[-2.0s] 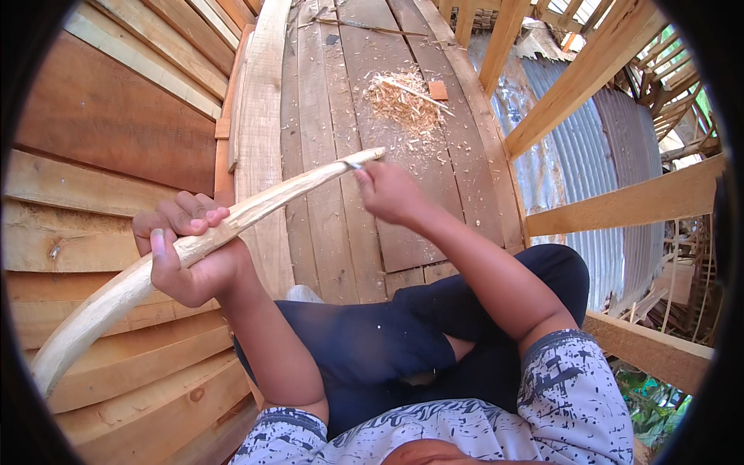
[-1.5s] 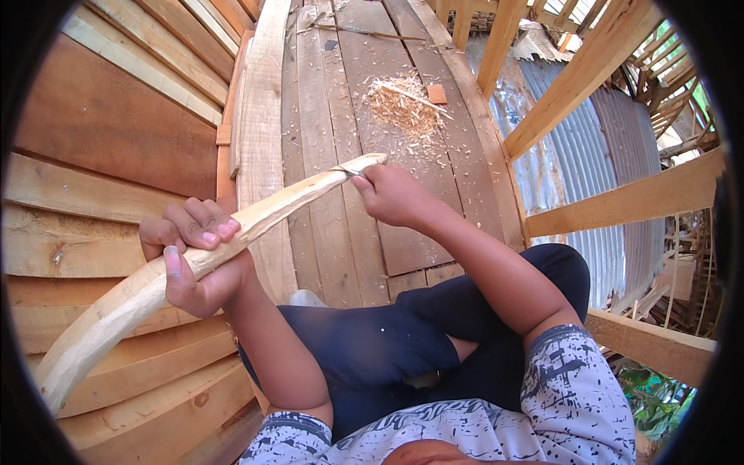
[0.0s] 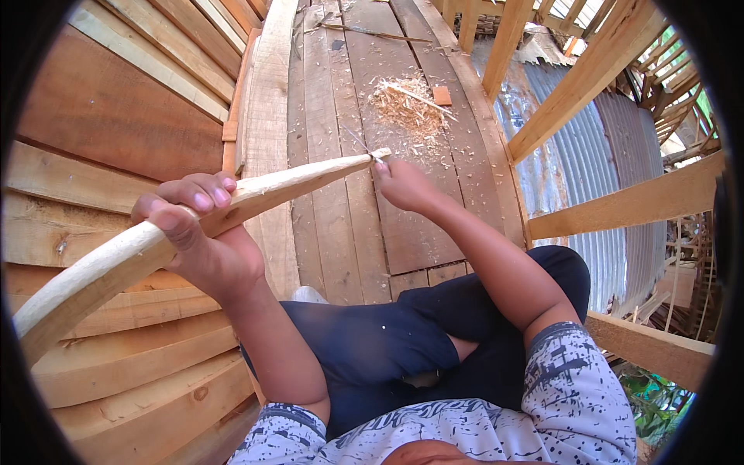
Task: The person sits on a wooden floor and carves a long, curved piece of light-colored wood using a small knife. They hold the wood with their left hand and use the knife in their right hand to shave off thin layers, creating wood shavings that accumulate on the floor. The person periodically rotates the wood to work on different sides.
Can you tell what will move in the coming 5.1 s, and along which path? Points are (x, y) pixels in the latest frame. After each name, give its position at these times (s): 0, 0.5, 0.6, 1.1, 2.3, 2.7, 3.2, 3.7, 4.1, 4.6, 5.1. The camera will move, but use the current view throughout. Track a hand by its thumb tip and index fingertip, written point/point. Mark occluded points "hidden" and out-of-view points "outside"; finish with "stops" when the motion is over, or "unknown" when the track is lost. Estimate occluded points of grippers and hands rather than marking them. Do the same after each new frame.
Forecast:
long curved piece of light wood: (213, 219) (220, 228) (225, 228) (219, 228) (226, 229) (220, 241) (194, 254) (196, 253) (191, 258) stops
small knife: (371, 153) (355, 151) (376, 149) (330, 160) (402, 158) (366, 162) (404, 162) (408, 157) (363, 159) (410, 149) (392, 147)
left hand: (147, 225)/(179, 200) (180, 198)/(198, 210) (183, 208)/(200, 219) (183, 193)/(198, 216) (194, 200)/(206, 217) (193, 212)/(205, 219) (217, 252)/(216, 243) (222, 255)/(219, 246) (222, 262)/(215, 249) unknown
right hand: (380, 166)/(388, 180) (376, 162)/(382, 176) (375, 162)/(382, 175) (357, 172)/(367, 184) (394, 167)/(402, 176) (385, 167)/(393, 176) (397, 166)/(406, 176) (401, 165)/(411, 173) (391, 170)/(398, 178) (422, 158)/(429, 159) (405, 155)/(417, 175)

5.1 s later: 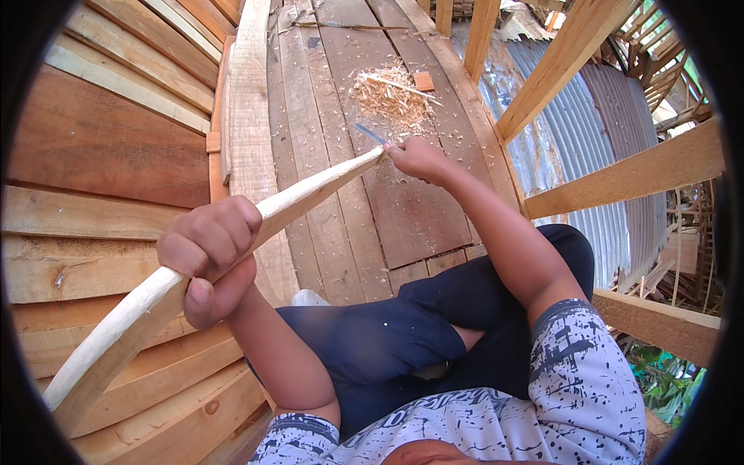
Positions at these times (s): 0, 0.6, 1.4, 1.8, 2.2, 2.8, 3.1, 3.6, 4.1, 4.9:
long curved piece of light wood: (174, 285) (175, 294) (169, 288) (165, 285) (158, 288) (156, 288) (151, 288) (156, 287) (161, 295) (166, 298)
small knife: (378, 138) (355, 150) (336, 156) (368, 147) (345, 161) (346, 162) (346, 160) (316, 166) (338, 161) (342, 162)
left hand: (210, 289)/(206, 274) (212, 293)/(211, 282) (200, 283)/(204, 275) (194, 286)/(200, 275) (183, 283)/(190, 273) (179, 283)/(187, 270) (171, 285)/(183, 271) (171, 283)/(184, 268) (186, 297)/(194, 277) (197, 305)/(198, 285)
right hand: (392, 145)/(406, 164) (377, 152)/(394, 176) (364, 163)/(376, 187) (375, 159)/(386, 182) (361, 171)/(374, 188) (363, 171)/(374, 190) (360, 170)/(369, 192) (342, 175)/(348, 197) (361, 167)/(371, 186) (350, 176)/(355, 191)

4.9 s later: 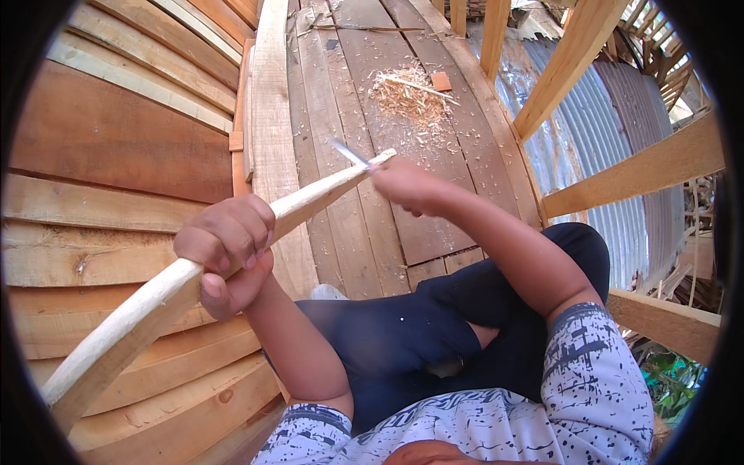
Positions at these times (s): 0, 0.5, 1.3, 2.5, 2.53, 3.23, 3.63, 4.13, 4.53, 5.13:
long curved piece of light wood: (189, 279) (185, 266) (181, 256) (198, 270) (197, 271) (173, 275) (179, 252) (196, 261) (167, 292) (160, 301)
small knife: (360, 160) (379, 153) (363, 152) (327, 136) (339, 151) (355, 242) (344, 230) (380, 171) (414, 165) (368, 178)
left hand: (218, 285)/(221, 269) (206, 264)/(210, 250) (197, 249)/(207, 238) (225, 261)/(227, 254) (223, 263)/(227, 256) (178, 253)/(195, 247) (191, 226)/(210, 229) (161, 246)/(187, 252) (124, 277)/(152, 285) (111, 288)/(138, 295)
right hand: (368, 174)/(374, 189) (381, 173)/(386, 186) (366, 169)/(373, 189) (358, 152)/(374, 177) (362, 158)/(374, 182) (392, 234)/(371, 234) (386, 224)/(358, 219) (412, 176)/(395, 174) (434, 164)/(414, 159) (399, 189)/(383, 181)

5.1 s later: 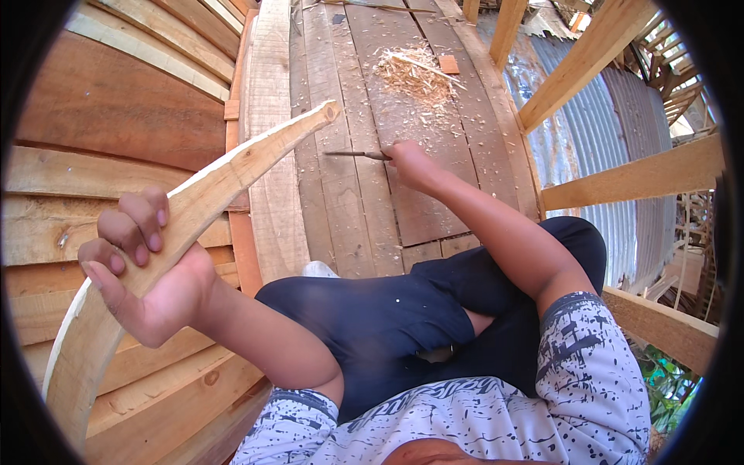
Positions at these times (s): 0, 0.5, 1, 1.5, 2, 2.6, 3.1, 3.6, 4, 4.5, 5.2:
long curved piece of light wood: (142, 277) (141, 261) (136, 277) (132, 304) (135, 300) (129, 300) (130, 302) (132, 304) (135, 294) (139, 284) (142, 287)
small knife: (366, 155) (351, 166) (383, 121) (339, 136) (360, 110) (352, 119) (348, 131) (334, 129) (340, 110) (336, 102) (377, 131)
left hand: (88, 263)/(118, 271) (94, 243)/(119, 255) (87, 263)/(115, 269) (90, 286)/(121, 294) stops
right hand: (397, 168)/(381, 159) (379, 172)/(370, 168) (398, 149)/(389, 138) (369, 148)/(357, 141) (382, 146)/(371, 119) (378, 144)/(363, 123) (387, 141)/(363, 126) (363, 142)/(347, 129) (356, 135)/(350, 120) (352, 126)/(349, 107) (434, 136)/(392, 125)

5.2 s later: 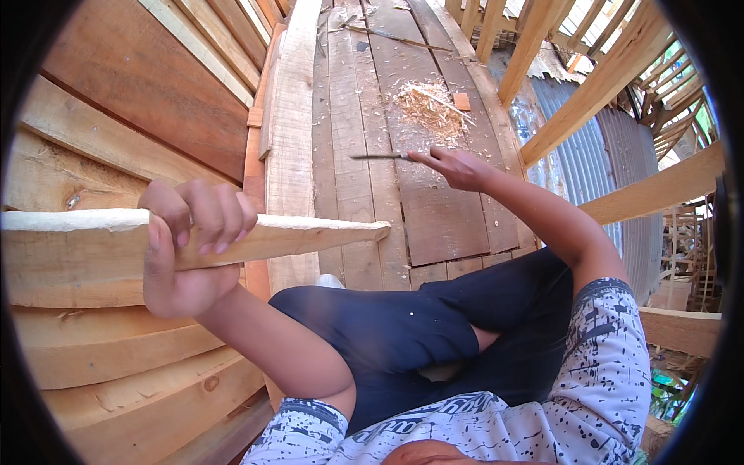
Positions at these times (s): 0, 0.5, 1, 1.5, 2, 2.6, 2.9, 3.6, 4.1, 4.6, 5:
long curved piece of light wood: (188, 256) (188, 269) (193, 265) (187, 267) (188, 264) (189, 267) (189, 268) (188, 269) (188, 269) (213, 252) (300, 211)
small knife: (394, 157) (413, 170) (395, 191) (430, 199) (453, 169) (464, 177) (464, 162) (435, 196) (422, 166) (451, 131) (452, 148)
right hand: (445, 166)/(410, 152) (458, 176)/(426, 170) (440, 192)/(411, 191) (476, 192)/(443, 193) (496, 180)/(465, 172) (506, 177)/(478, 173) (503, 178)/(475, 168) (480, 193)/(449, 187) (464, 182)/(437, 172) (466, 148)/(466, 144) (453, 153)/(448, 159)

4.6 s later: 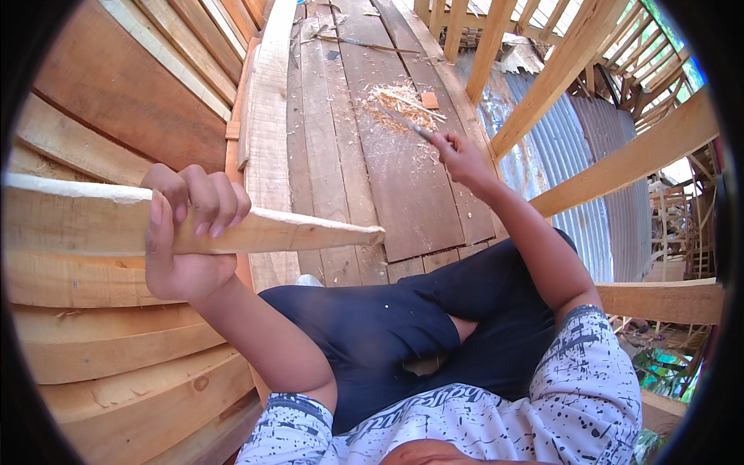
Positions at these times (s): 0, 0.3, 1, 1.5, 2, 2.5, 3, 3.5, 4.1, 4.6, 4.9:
long curved piece of light wood: (188, 241) (258, 203) (266, 184) (256, 191) (262, 186) (270, 194) (266, 200) stops
small knife: (417, 129) (418, 145) (425, 172) (357, 167) (410, 169) (402, 165) (391, 169) (384, 167) (408, 154) (390, 167) (411, 170)
left hand: (152, 198)/(175, 220) (233, 164)/(243, 186) (237, 143)/(243, 167) (229, 151)/(236, 175) (233, 147)/(241, 167) (245, 172)/(251, 179) (246, 190)/(252, 192) (252, 193)/(253, 198) stops
right hand: (432, 144)/(433, 141) (419, 150)/(416, 156) (415, 173)/(424, 186) (388, 173)/(401, 189) (409, 171)/(425, 178) (410, 171)/(417, 178) (405, 176)/(415, 185) (405, 175)/(417, 186) (418, 161)/(430, 166) (406, 172)/(415, 179) (412, 176)/(422, 182)

